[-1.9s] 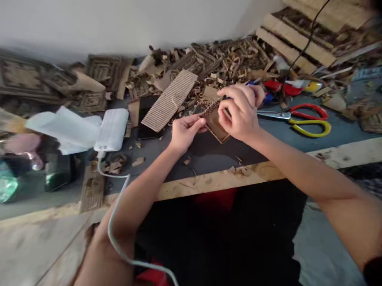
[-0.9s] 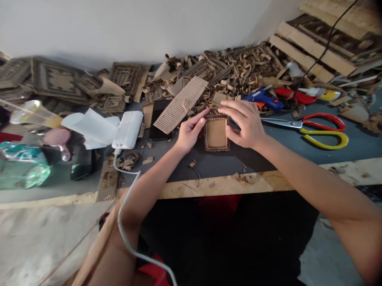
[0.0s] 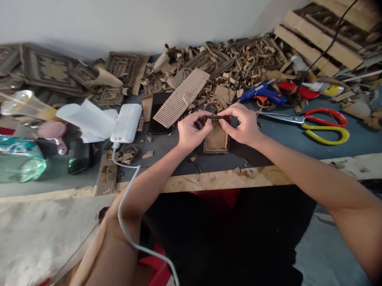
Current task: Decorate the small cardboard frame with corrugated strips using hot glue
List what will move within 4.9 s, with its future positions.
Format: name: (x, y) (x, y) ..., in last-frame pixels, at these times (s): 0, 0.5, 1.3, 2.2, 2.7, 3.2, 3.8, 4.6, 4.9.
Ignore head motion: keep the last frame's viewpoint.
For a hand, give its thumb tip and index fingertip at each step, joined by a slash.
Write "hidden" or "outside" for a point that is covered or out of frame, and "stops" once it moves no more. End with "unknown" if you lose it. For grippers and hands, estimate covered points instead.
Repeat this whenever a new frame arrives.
small cardboard frame: (216, 137) (227, 118) (225, 137) (224, 134) (224, 134) (224, 128) (222, 128) (223, 127) (223, 124)
thin corrugated strip: hidden hidden (240, 113) (220, 122) (218, 124) (221, 117) (219, 117) (220, 117) (221, 114)
left hand: (209, 120)/(211, 116) (218, 123)/(219, 114) (221, 127)/(224, 125) (220, 124)/(220, 122) (211, 125)/(213, 125) (210, 121)/(212, 121) (207, 118)/(206, 120) (207, 120)/(206, 122) (208, 119)/(210, 110)
right hand: (221, 120)/(218, 117) (239, 106)/(237, 102) (242, 102)/(240, 104) (222, 125)/(220, 125) (222, 124)/(220, 124) (227, 119)/(226, 116) (228, 118)/(227, 118) (233, 119)/(225, 116) (235, 116)/(225, 113)

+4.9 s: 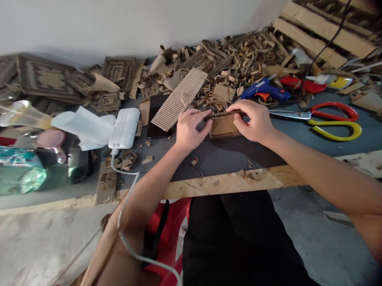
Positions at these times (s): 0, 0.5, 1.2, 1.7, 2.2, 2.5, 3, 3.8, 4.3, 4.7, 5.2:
small cardboard frame: (224, 125) (224, 128) (225, 130) (223, 137) (227, 130) (225, 133) (226, 138) (226, 133) stops
thin corrugated strip: (222, 114) (221, 116) (221, 119) (221, 125) (221, 119) (218, 121) (219, 126) (225, 122) (224, 116) (222, 116) (220, 122)
left hand: (209, 120)/(210, 110) (210, 122)/(212, 114) (213, 123)/(213, 116) (213, 125)/(215, 121) (214, 129)/(217, 116) (214, 126)/(217, 117) (222, 137)/(217, 123) (225, 146)/(220, 124) (218, 131)/(218, 119) (215, 126)/(216, 118) (218, 127)/(217, 121)
right hand: (236, 116)/(226, 113) (226, 120)/(222, 115) (225, 122)/(220, 117) (227, 128)/(220, 123) (230, 119)/(223, 115) (226, 124)/(219, 120) (222, 127)/(220, 128) (229, 119)/(223, 118) (225, 121)/(222, 123) (222, 124)/(219, 126) (223, 123)/(221, 126)

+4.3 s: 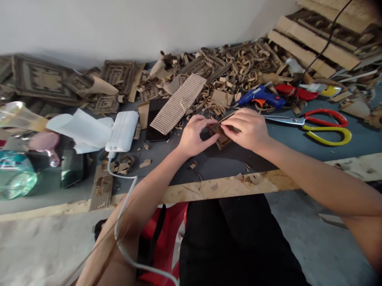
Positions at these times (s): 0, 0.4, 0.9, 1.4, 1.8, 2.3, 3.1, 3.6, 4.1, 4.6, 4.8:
small cardboard frame: (223, 137) (220, 145) stops
thin corrugated strip: (223, 120) (221, 120) (218, 126) (218, 125) (216, 125) (215, 123) (214, 129) (217, 132) (216, 132) (217, 129) (217, 127)
left hand: (217, 135)/(217, 123) (214, 130)/(214, 122) (217, 131)/(216, 125) (216, 132)/(215, 123) (211, 129)/(214, 122) (210, 128)/(212, 124) (211, 132)/(211, 129) (214, 135)/(213, 131) (213, 136)/(215, 132) (209, 134)/(214, 131) (209, 133)/(214, 128)
right hand: (223, 125)/(220, 127) (220, 128)/(218, 130) (221, 128)/(219, 130) (222, 126)/(220, 128) (220, 127)/(219, 128) (222, 126)/(218, 120) (220, 127)/(216, 128) (220, 130)/(218, 132) (220, 132)/(219, 135) (220, 131)/(216, 128) (222, 129)/(216, 126)

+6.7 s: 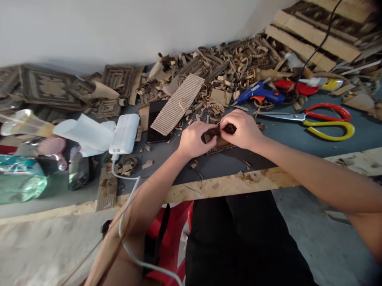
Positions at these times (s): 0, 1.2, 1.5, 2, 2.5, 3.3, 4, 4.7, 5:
thin corrugated strip: (218, 129) (216, 128) (215, 126) (215, 126) (216, 128) (213, 127) (215, 129) (214, 127) (211, 123)
left hand: (213, 136)/(217, 127) (207, 133)/(210, 125) (207, 132)/(211, 125) (211, 129)/(212, 125) (213, 131)/(214, 128) (212, 129)/(213, 126) (220, 133)/(219, 135) (214, 128)/(216, 134) (211, 123)/(214, 125)
right hand: (223, 130)/(223, 131) (222, 129)/(222, 130) (221, 128)/(217, 123) (220, 126)/(218, 124) (221, 128)/(217, 126) (222, 120)/(217, 121) (221, 130)/(211, 129) (247, 128)/(245, 120) (326, 132)/(322, 114)

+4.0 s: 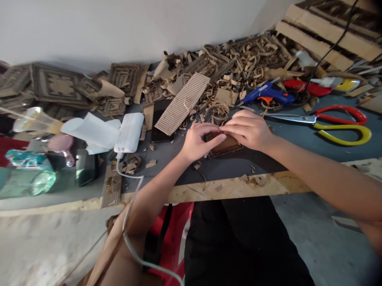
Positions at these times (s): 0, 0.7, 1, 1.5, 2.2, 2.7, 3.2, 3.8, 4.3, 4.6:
thin corrugated strip: (220, 130) (218, 128) (215, 124) (212, 117) (215, 121) (217, 127) (213, 127) (206, 121) (198, 115) (205, 117)
red and yellow scissors: (315, 121) (314, 119) (314, 118) (313, 121) (263, 149) (251, 149) (245, 149) (271, 137) (314, 139) (324, 129)
left hand: (225, 135)/(223, 136) (218, 129)/(220, 135) (216, 125)/(219, 126) (214, 121)/(214, 119) (219, 124)/(218, 126) (224, 128)/(222, 133) (222, 128)/(220, 134) (204, 118)/(209, 130) (199, 113)/(201, 122) (204, 121)/(209, 126)
right hand: (225, 132)/(216, 131) (253, 130)/(251, 121) (337, 136)/(333, 116) (328, 137)/(332, 127) (259, 167)/(272, 161) (241, 165)/(261, 158) (235, 163)/(258, 158) (256, 145)/(282, 148) (288, 142)/(297, 131) (284, 132)/(295, 112)

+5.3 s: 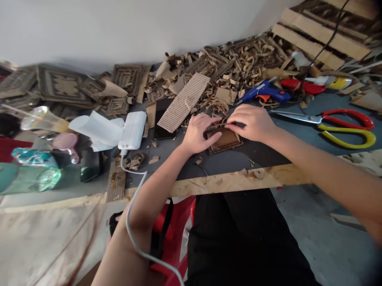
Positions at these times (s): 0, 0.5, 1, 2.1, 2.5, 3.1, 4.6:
left hand: (221, 132)/(222, 122) (224, 141)/(221, 127) (216, 133)/(217, 129) (218, 135)/(217, 135) (214, 133)/(214, 128) (212, 127)/(208, 126) (213, 128)/(215, 124)
right hand: (226, 126)/(224, 128) (230, 126)/(226, 129) (230, 126)/(228, 129) (232, 132)/(233, 134) (232, 130)/(228, 126) (232, 124)/(229, 122) (234, 125)/(225, 123)

